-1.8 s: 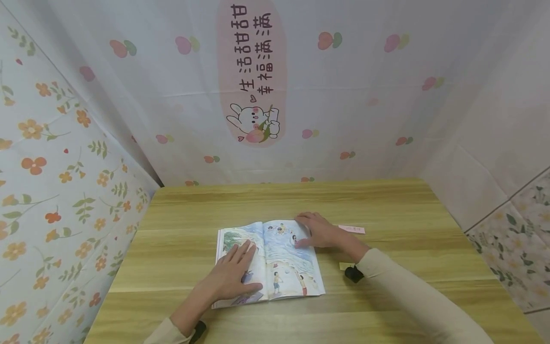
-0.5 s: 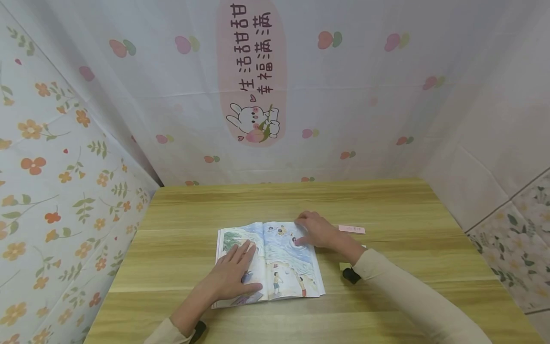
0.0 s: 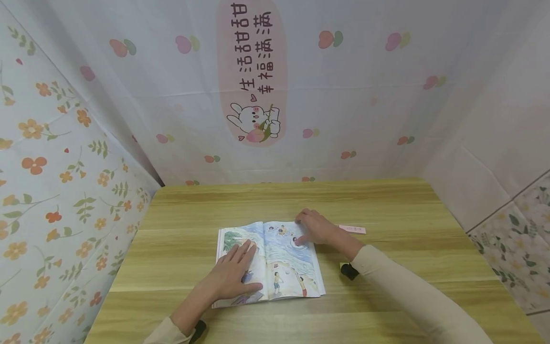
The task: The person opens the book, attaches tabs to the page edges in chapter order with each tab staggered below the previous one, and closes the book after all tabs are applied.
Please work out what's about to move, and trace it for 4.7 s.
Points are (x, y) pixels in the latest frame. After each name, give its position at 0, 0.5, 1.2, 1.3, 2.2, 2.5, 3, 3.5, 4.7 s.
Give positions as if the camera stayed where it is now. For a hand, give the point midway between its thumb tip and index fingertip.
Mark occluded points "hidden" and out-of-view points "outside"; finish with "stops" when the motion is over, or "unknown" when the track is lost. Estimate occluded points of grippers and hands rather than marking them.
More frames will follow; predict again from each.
right hand: (297, 233) (296, 233) (296, 233) (296, 233) (297, 238) (299, 232) (299, 233) (296, 216) (261, 268)

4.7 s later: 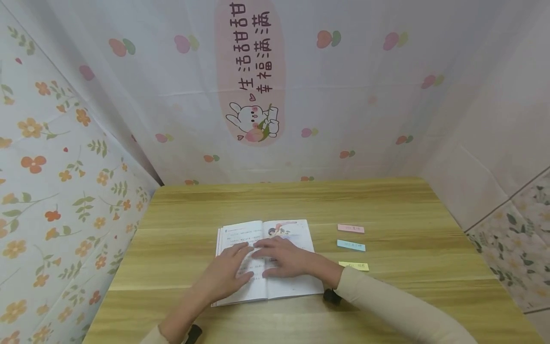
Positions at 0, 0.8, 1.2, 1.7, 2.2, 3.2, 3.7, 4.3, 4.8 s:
right hand: (260, 267) (286, 235) (298, 229) (298, 228) (299, 221) (295, 208) (268, 230) (263, 260) (263, 258)

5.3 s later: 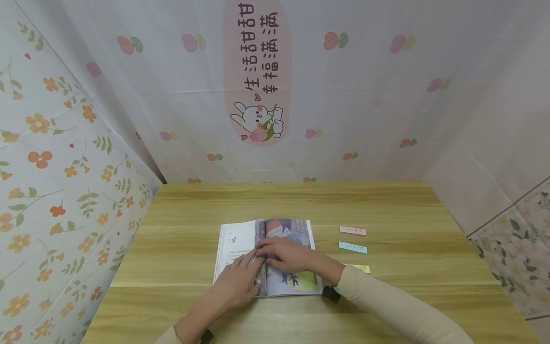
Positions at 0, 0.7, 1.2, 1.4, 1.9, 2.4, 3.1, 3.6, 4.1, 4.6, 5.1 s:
pink sticky tab pad: (352, 230) (352, 230) (352, 230) (352, 230) (352, 230) (352, 230) (352, 230) (352, 230) (352, 231) (345, 230) (326, 233)
left hand: (264, 272) (270, 272) (271, 269) (273, 268) (275, 273) (278, 275) stops
right hand: (263, 259) (271, 257) (277, 253) (283, 250) (298, 246) (315, 240) (355, 226) (359, 233) (358, 233) (350, 233) (334, 236)

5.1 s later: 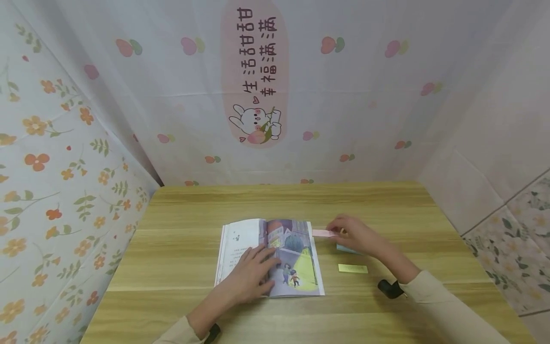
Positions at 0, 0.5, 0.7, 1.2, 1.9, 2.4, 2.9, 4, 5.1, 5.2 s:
pink sticky tab pad: (325, 233) (316, 239) (311, 241) (298, 249) (287, 255) (286, 258) (286, 258) (284, 260) (277, 265) (277, 265)
left hand: (280, 273) (280, 267) (281, 263) (285, 258) (286, 260) (288, 264) (288, 264) (281, 269) (278, 272) (278, 272)
right hand: (332, 237) (323, 241) (318, 244) (306, 252) (295, 259) (293, 262) (293, 262) (294, 263) (285, 264) (285, 264)

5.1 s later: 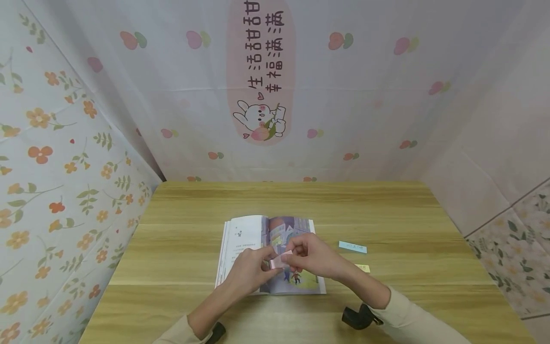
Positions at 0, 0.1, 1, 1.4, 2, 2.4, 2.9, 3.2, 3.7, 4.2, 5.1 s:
pink sticky tab pad: (280, 263) (280, 263) (275, 264) (272, 267) (276, 251) (299, 248) (324, 245) (333, 243) (340, 232) (344, 228) (340, 232)
single pink sticky tab: (284, 257) (285, 257) (317, 239) (335, 237) (339, 234) (343, 232) (356, 231) (360, 232) (366, 230) (369, 227) (354, 232)
left hand: (281, 270) (280, 270) (275, 267) (272, 269) (276, 252) (299, 248) (323, 248) (332, 245) (341, 234) (347, 231) (332, 229)
right hand: (288, 263) (288, 263) (327, 244) (345, 243) (348, 240) (351, 237) (365, 237) (369, 238) (375, 237) (378, 234) (362, 238)

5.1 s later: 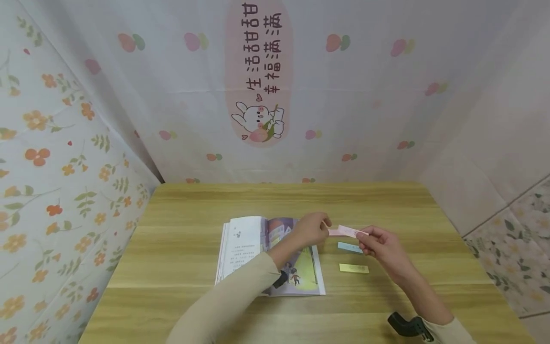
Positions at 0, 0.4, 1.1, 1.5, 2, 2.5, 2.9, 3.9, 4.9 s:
single pink sticky tab: (353, 232) (334, 243) (315, 253) (314, 249) (314, 238) (315, 235) stops
left hand: (331, 230) (322, 239) (304, 249) (306, 250) (307, 239) stops
right hand: (361, 239) (343, 247) (324, 257) (324, 252) (327, 240) (327, 235) stops

